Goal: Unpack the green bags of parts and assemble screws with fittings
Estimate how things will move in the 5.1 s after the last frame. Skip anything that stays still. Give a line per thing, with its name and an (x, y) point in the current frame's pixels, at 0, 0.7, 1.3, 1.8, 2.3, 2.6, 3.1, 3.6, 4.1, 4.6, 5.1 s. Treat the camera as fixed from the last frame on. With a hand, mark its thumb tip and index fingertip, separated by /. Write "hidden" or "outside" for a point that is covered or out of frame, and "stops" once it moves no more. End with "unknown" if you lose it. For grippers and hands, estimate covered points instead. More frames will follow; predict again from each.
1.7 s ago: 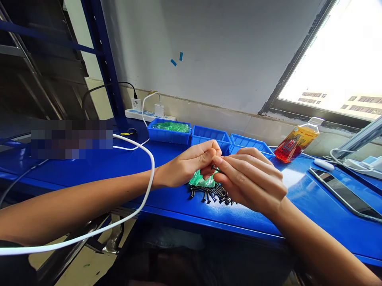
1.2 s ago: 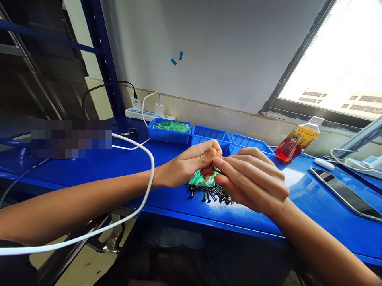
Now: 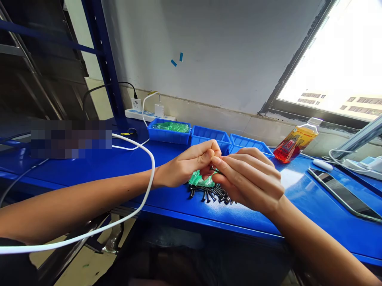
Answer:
black screw: (212, 166) (222, 159) (222, 161) (220, 162) (219, 160) (218, 158) (224, 160) (223, 159) (223, 157) stops
left hand: (226, 150)/(214, 164) (227, 154)/(223, 153) (228, 154)/(220, 160) (226, 155)/(215, 165) (221, 150)/(212, 161) (218, 147)/(212, 159) (223, 153)/(214, 163) (220, 163)/(218, 162) (215, 158)/(214, 161) stops
right hand: (214, 177)/(206, 168) (221, 164)/(226, 174) (219, 167)/(226, 176) (219, 167)/(225, 176) (221, 165)/(224, 173) (223, 163)/(226, 172) (233, 154)/(232, 171) (230, 150)/(232, 169) (231, 149)/(230, 165) (226, 156)/(224, 170) (225, 157)/(217, 162)

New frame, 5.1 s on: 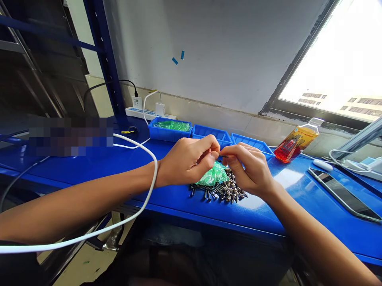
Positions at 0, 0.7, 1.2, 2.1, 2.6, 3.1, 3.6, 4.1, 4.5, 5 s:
left hand: (216, 154)/(214, 160) (214, 154)/(213, 160) (215, 158)/(213, 162) (215, 158)/(213, 164) (216, 155)/(213, 160) (217, 154)/(214, 160) (216, 153)/(215, 160) (216, 144)/(213, 153) (213, 143)/(212, 152) (215, 152)/(214, 159)
right hand: (226, 156)/(219, 161) (225, 157)/(217, 162) (226, 160)/(216, 163) (225, 160)/(214, 164) (225, 158)/(216, 161) (225, 157)/(216, 160) (225, 157)/(216, 161) (223, 157)/(219, 157) (223, 160)/(220, 161) (218, 156)/(218, 158)

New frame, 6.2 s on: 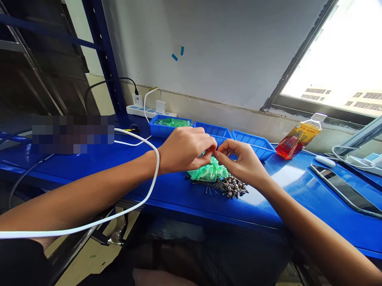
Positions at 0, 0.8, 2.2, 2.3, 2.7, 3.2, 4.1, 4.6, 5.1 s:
black screw: (214, 154) (209, 159) (208, 159) (208, 159) (214, 149) (213, 147) (212, 153) stops
left hand: (207, 152)/(208, 153) (219, 147)/(207, 150) (123, 45)/(122, 67) (127, 55)/(127, 79) (212, 157)/(210, 151) (211, 147)/(209, 149) (211, 154)/(211, 154) (212, 158)/(210, 158) (210, 156)/(208, 157)
right hand: (214, 154)/(218, 159) (210, 158)/(212, 160) (213, 156)/(211, 160) (212, 156)/(211, 160) (217, 146)/(218, 154) (214, 149)/(214, 149) (213, 152)/(217, 163) (212, 155)/(214, 162) (214, 156)/(211, 155)

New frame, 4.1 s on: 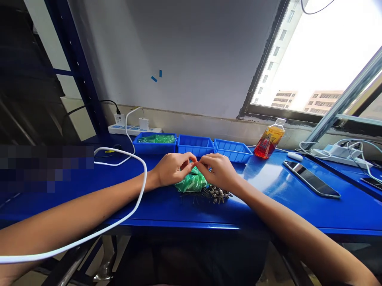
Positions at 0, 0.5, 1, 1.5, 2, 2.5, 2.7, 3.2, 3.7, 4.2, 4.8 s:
left hand: (195, 164)/(195, 164) (196, 168)/(195, 168) (194, 166)/(193, 167) (191, 165)/(192, 169) (189, 168)/(190, 173) (189, 167)/(190, 173) (189, 168)/(190, 174) (190, 168)/(191, 173) (192, 164)/(191, 171) (193, 164)/(192, 172) (191, 164)/(190, 166)
right hand: (196, 162)/(201, 172) (195, 165)/(199, 171) (198, 165)/(195, 165) (198, 169)/(197, 173) (196, 168)/(197, 173) (197, 170)/(197, 175) (197, 170)/(196, 175) (198, 169)/(198, 174) (204, 162)/(200, 168) (198, 162)/(197, 165) (193, 163)/(198, 168)

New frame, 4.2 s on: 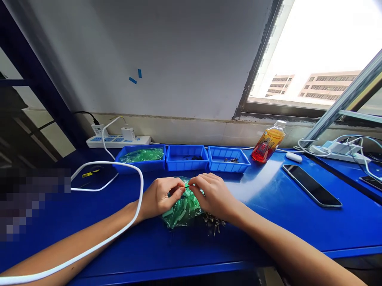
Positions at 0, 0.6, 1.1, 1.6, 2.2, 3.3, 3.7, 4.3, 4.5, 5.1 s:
black screw: (187, 187) (185, 187) (179, 183) (181, 177) (182, 177) (200, 161) (197, 162) hidden hidden hidden
green plastic bag of parts: (184, 207) (184, 207) (184, 207) (184, 207) (184, 207) (184, 207) (184, 207) (184, 207) (184, 207) (183, 198)
left hand: (184, 190)/(184, 196) (182, 190)/(181, 189) (175, 183)/(175, 186) (176, 180)/(179, 180) (177, 178)/(180, 176) (178, 186)/(181, 175) (180, 189)/(182, 177) (179, 198)/(182, 178) stops
right hand: (190, 187)/(189, 189) (184, 188)/(190, 190) (180, 183)/(181, 182) (181, 177)/(187, 179) (183, 179)/(186, 182) (203, 161)/(203, 161) (198, 163)/(200, 162) (201, 217)/(191, 204) (200, 209)/(190, 204) (201, 209)/(189, 196)

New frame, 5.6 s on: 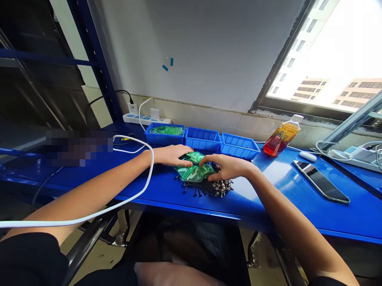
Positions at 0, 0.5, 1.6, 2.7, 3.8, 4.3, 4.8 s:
left hand: (192, 165)/(194, 154) (192, 165)/(194, 153) (200, 149)/(195, 153) (200, 153)/(189, 159) (197, 147)/(193, 153) (194, 150)/(196, 145) (193, 148)/(195, 147)
right hand: (209, 179)/(198, 167) (209, 178)/(200, 165) (197, 164)/(198, 145) (197, 162)/(198, 147) (195, 164)/(195, 146) (196, 162)/(197, 145) (197, 160)/(198, 144)

